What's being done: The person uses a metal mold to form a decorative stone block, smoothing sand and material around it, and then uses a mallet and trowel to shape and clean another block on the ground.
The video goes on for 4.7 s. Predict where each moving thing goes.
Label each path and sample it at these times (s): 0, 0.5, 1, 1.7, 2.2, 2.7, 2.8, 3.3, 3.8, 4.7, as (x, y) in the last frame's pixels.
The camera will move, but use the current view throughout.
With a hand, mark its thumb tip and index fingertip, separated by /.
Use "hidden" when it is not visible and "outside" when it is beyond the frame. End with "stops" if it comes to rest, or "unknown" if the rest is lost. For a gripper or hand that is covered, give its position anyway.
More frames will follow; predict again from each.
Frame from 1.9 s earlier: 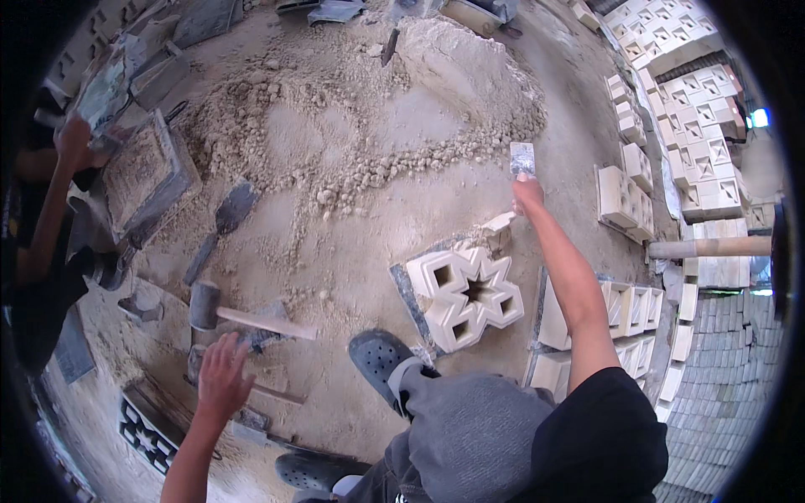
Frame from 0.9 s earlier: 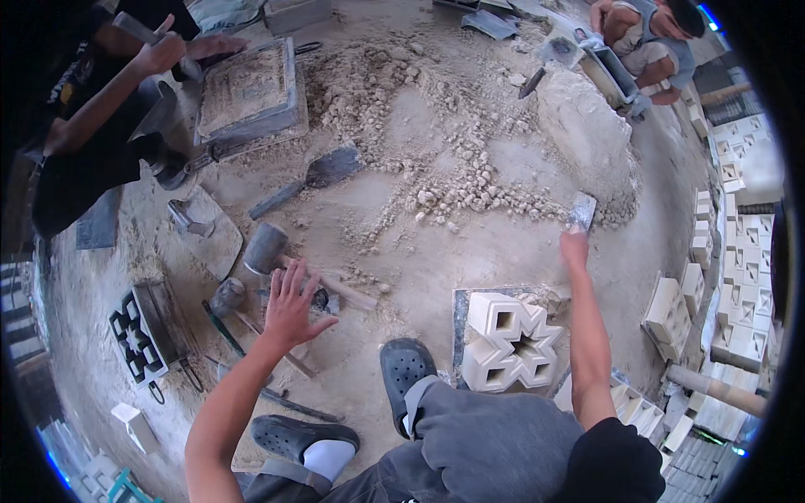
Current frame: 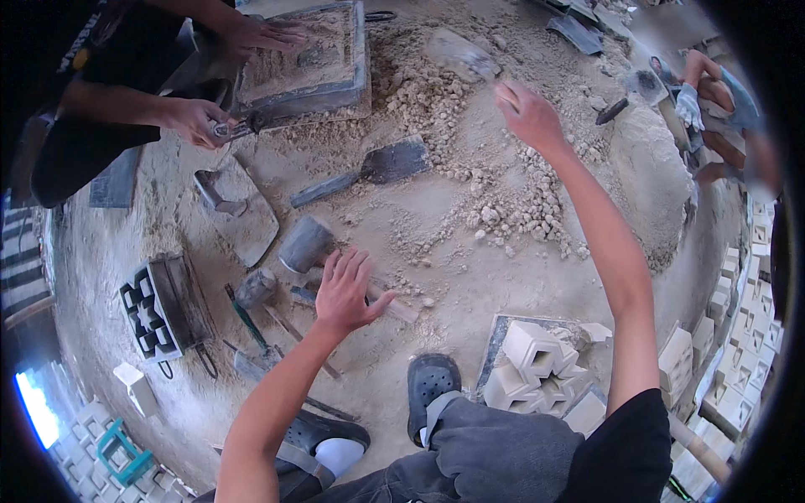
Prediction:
small metal trowel with flat blade: (474, 60) (463, 100) (623, 208) (652, 209) (645, 238) (644, 251) (647, 250) (630, 243) (571, 189) (572, 212)
right hand: (500, 102)/(506, 83) (512, 130)/(492, 109) (617, 246)/(628, 235) (641, 224)/(644, 228) (632, 264)/(637, 262) (630, 258)/(630, 262) (630, 260)/(632, 262) (620, 255)/(616, 260) (566, 220)/(572, 216) (552, 250)/(566, 235)

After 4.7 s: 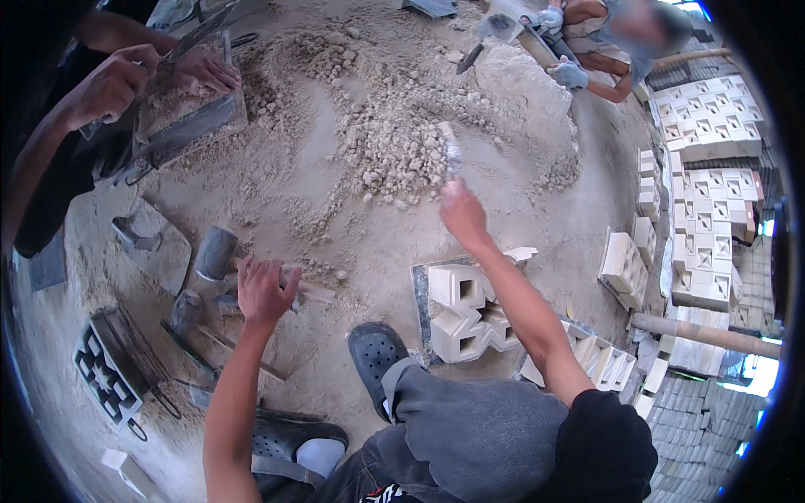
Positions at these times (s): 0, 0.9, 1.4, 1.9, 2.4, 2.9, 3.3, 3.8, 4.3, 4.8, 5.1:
small metal trowel with flat blade: (450, 155) (408, 144) (381, 175) (360, 198) (342, 310) (320, 251) (528, 167) (537, 152) (513, 136) (460, 133) (536, 159)
left hand: (296, 270)/(280, 265) (296, 270)/(279, 265) (296, 269)/(280, 266) (296, 269)/(280, 266) (288, 272)/(283, 270) (289, 294)/(282, 294) stops
right hand: (443, 193)/(453, 178) (414, 199)/(419, 170) (411, 217)/(407, 190) (404, 237)/(392, 211) (385, 320)/(386, 310) (365, 268)/(365, 252) (523, 200)/(531, 197) (527, 166)/(533, 169) (510, 155)/(515, 158) (469, 140)/(473, 140) (530, 170)/(533, 174)

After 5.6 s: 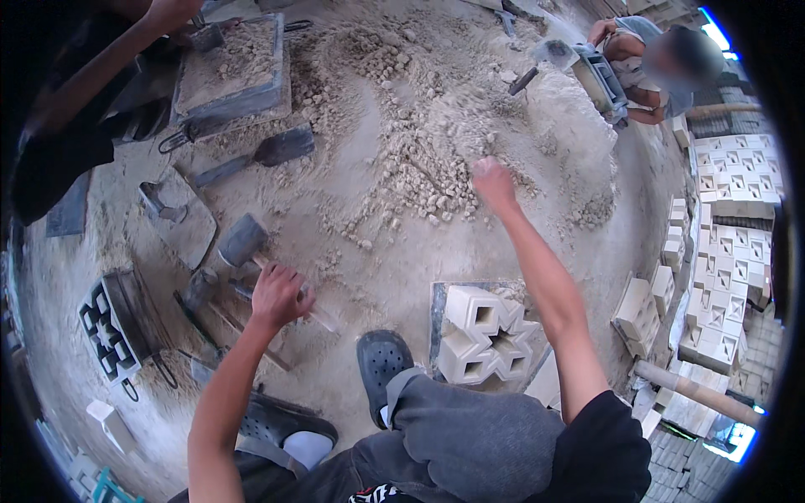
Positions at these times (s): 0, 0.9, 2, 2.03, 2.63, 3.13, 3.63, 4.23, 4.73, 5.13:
small metal trowel with flat blade: (484, 147) (478, 174) (485, 85) (483, 82) (423, 126) (462, 117) (414, 170) (393, 179) (598, 235) (577, 220)
right hand: (471, 164)/(480, 166) (469, 195)/(474, 195) (485, 106)/(491, 110) (483, 103)/(490, 106) (454, 165)/(456, 160) (464, 145)/(466, 145) (421, 190)/(427, 181) (413, 224)/(419, 208) (582, 250)/(585, 256) (574, 220)/(577, 225)

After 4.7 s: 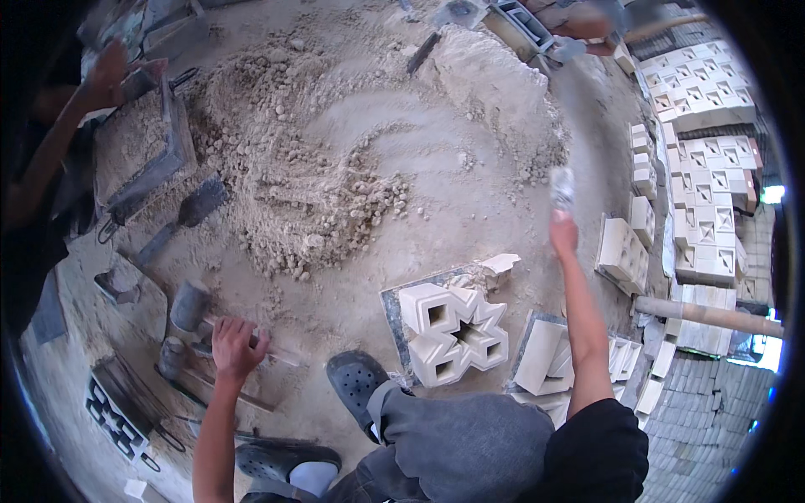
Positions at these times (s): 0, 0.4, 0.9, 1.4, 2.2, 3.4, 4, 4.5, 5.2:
small metal trowel with flat blade: (562, 192) (536, 182) (476, 121) (341, 167) (456, 149) (390, 71) (300, 133) (300, 178) (297, 205)
right hand: (549, 212)/(554, 217) (533, 183)/(538, 187) (467, 129)/(475, 131) (358, 179)/(366, 170) (458, 164)/(464, 163) (392, 87)/(400, 84) (308, 133)/(309, 123) (334, 222)/(330, 193) (338, 245)/(335, 221)

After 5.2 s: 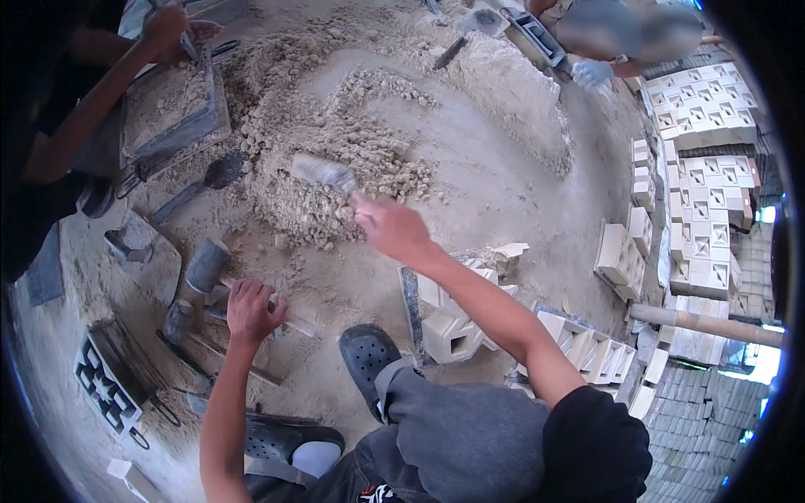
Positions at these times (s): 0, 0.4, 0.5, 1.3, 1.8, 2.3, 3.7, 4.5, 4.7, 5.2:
small metal trowel with flat blade: (330, 175) (549, 175) (566, 185) (495, 120) (498, 134) (516, 137) (493, 143) (320, 134) (321, 147) (548, 184)
right hand: (366, 216)/(364, 194) (543, 196)/(548, 199) (560, 199)/(566, 205) (486, 138)/(491, 141) (498, 169)/(502, 166) (505, 154)/(511, 157) (489, 165)/(495, 167) (346, 181)/(345, 155) (339, 188)/(335, 163) (549, 198)/(550, 203)

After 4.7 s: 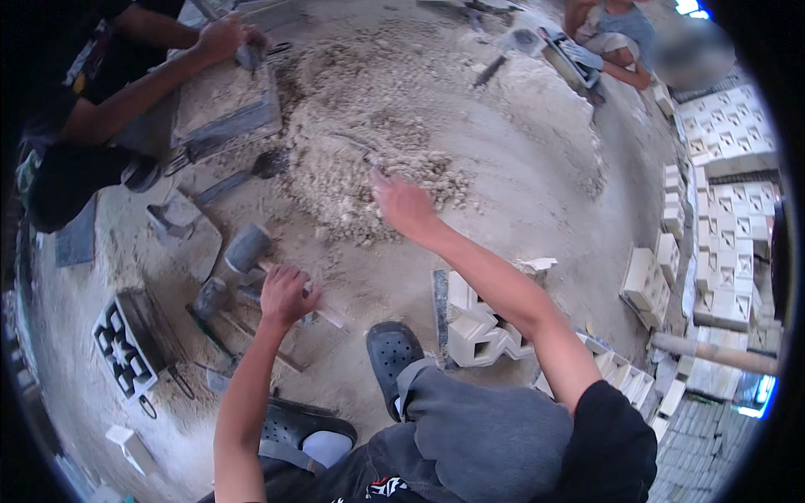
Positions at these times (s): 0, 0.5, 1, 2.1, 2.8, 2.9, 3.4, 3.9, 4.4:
small metal trowel with flat blade: (361, 150) (574, 200) (557, 163) (391, 124) (519, 140) (489, 123) (382, 128) (345, 135) (357, 170)
left hand: (313, 287)/(303, 285) (318, 288)/(309, 284) (308, 292)/(300, 290) (311, 291)/(301, 288) (312, 291)/(301, 290) (315, 289)/(303, 289) (313, 290)/(300, 288) (309, 286)/(301, 283) (191, 351)/(184, 341)
right hand: (375, 189)/(373, 166) (575, 214)/(576, 219) (554, 163)/(554, 173) (401, 126)/(403, 121) (516, 155)/(521, 159) (489, 142)/(493, 141) (390, 162)/(395, 141) (375, 184)/(376, 157) (384, 200)/(377, 176)

